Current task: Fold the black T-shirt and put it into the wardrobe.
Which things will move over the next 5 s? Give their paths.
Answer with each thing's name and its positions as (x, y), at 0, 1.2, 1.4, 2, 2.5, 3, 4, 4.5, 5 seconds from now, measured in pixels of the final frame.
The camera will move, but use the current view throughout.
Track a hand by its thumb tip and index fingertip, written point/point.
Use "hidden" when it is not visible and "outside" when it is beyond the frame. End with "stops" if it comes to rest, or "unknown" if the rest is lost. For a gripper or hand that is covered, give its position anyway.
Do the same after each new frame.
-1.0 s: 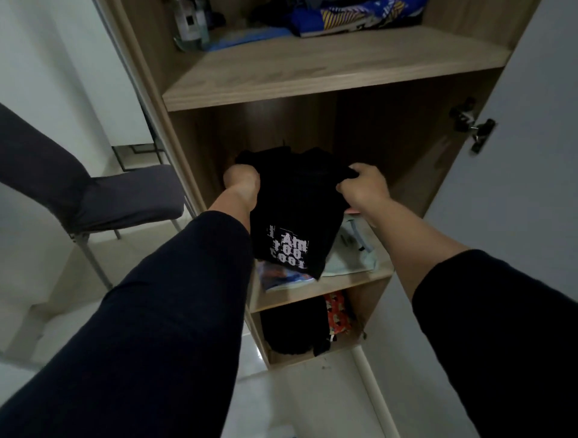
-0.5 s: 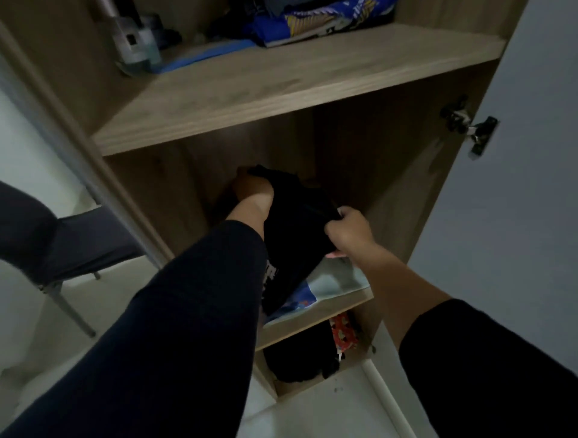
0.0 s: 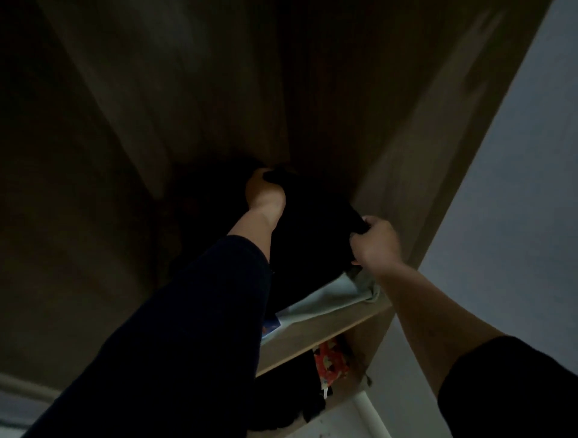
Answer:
black T-shirt with white print: (307, 239) (278, 250) (276, 280) (276, 297) (276, 297) (276, 297) hidden hidden hidden
left hand: (269, 178)/(277, 176) (226, 309)/(221, 248) (206, 347)/(229, 286) (266, 345)/(264, 252) unknown
right hand: (353, 236)/(345, 225) (341, 249)/(350, 241) (352, 282)/(361, 271) (426, 277)/(409, 257) unknown

